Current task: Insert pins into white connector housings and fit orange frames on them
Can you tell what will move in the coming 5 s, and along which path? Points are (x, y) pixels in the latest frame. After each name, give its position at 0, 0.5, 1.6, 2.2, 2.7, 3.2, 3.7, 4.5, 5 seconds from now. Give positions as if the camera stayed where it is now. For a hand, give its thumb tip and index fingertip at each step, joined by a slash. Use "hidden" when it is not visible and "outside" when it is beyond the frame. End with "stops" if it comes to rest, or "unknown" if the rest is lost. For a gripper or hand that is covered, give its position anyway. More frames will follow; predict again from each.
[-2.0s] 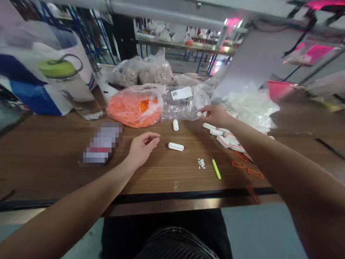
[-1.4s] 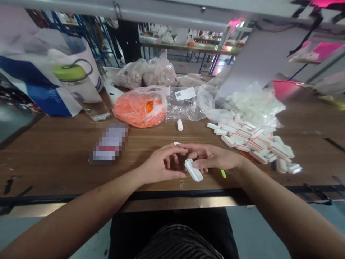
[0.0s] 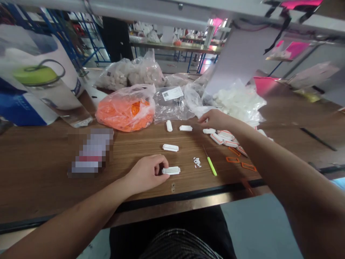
white connector housing: (209, 131) (200, 130) (174, 136) stops
right hand: (201, 127)/(197, 126) (201, 133)/(196, 121) (189, 141)/(187, 143) (203, 137)/(200, 138) (206, 147)/(203, 150) (206, 155)/(204, 151) (198, 160)/(196, 162) (201, 162)/(203, 167) (182, 167)/(181, 171)

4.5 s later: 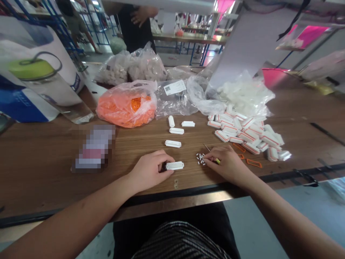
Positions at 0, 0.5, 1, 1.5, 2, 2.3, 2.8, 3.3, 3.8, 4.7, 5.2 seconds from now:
white perforated connector housing: (175, 165) (177, 167) (175, 169) (180, 168) (179, 168) (177, 168) (176, 168) (177, 168) (176, 168) (176, 161) (176, 158)
left hand: (171, 170)/(174, 165) (174, 173)/(173, 166) (175, 173)/(170, 167) (168, 168)/(175, 166) (176, 171)/(176, 167) (175, 172)/(174, 162) (176, 172)/(175, 155) (176, 173)/(175, 154) (176, 172)/(176, 155) (170, 163)/(176, 159) (173, 164)/(178, 167)
right hand: (205, 158)/(206, 162) (185, 163)/(184, 167) (176, 164)/(177, 170) (189, 154)/(188, 159) (183, 162)/(182, 165) (177, 162)/(179, 167) (177, 165)/(178, 166) (177, 164)/(175, 169) (177, 166)/(175, 168) (201, 151)/(197, 154) (201, 156)/(205, 164)

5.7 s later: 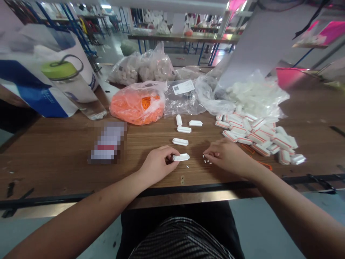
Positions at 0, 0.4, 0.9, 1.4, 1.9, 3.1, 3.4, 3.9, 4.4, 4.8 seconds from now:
left hand: (176, 161)/(179, 159) (176, 161)/(180, 159) (178, 164)/(180, 160) (181, 164)/(180, 153) (179, 164)/(180, 150) (179, 163)/(180, 150) (179, 164)/(182, 159) (178, 167)/(179, 156) (179, 164)/(179, 160) (179, 164)/(179, 160)
right hand: (206, 154)/(206, 159) (204, 153)/(205, 159) (199, 156)/(200, 161) (181, 157)/(182, 162) (180, 158)/(182, 162) (190, 166)/(191, 171) (194, 166)/(192, 169) (190, 166)/(191, 173) (179, 156)/(180, 163) (179, 158)/(181, 163)

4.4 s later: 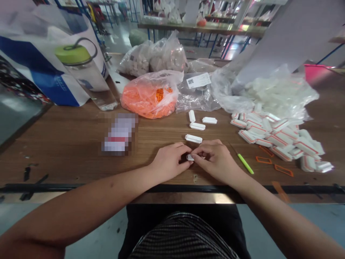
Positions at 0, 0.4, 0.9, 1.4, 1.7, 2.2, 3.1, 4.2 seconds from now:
left hand: (191, 161)/(191, 157) (191, 161)/(190, 156) (190, 162)/(190, 150) (189, 160)/(189, 149) (188, 160)/(188, 150) (189, 160)/(189, 149) (191, 160)/(189, 157) (189, 160)/(189, 157)
right hand: (193, 153)/(193, 160) (192, 155)/(193, 160) (193, 160)/(191, 163) (231, 149)/(226, 151) (233, 149)/(228, 152) (234, 149)/(233, 155) (194, 154)/(194, 159) (229, 151)/(228, 155)

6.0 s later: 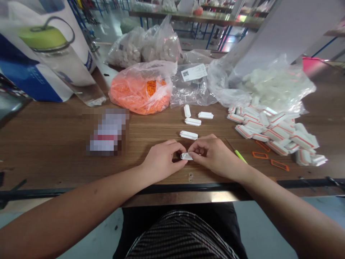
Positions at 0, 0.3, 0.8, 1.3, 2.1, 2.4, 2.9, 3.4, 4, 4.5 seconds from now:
right hand: (190, 151)/(191, 157) (192, 153)/(189, 157) (219, 142)/(217, 145) (219, 146)/(217, 150) (191, 154)/(192, 159) (186, 153)/(188, 157) (188, 155)/(187, 159) (188, 160)/(189, 166) (208, 142)/(204, 144) (203, 145)/(203, 149)

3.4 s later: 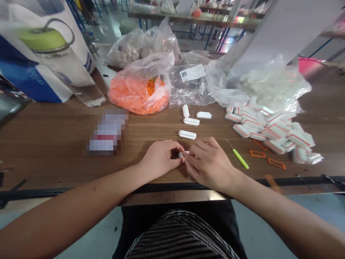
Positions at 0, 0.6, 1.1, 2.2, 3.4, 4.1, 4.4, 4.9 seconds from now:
right hand: (187, 159)/(188, 165) (206, 141)/(202, 143) (201, 144)/(202, 148) (187, 153)/(189, 157) (221, 143)/(219, 146) (224, 150)/(223, 154) (223, 151)/(222, 156) (194, 152)/(193, 158)

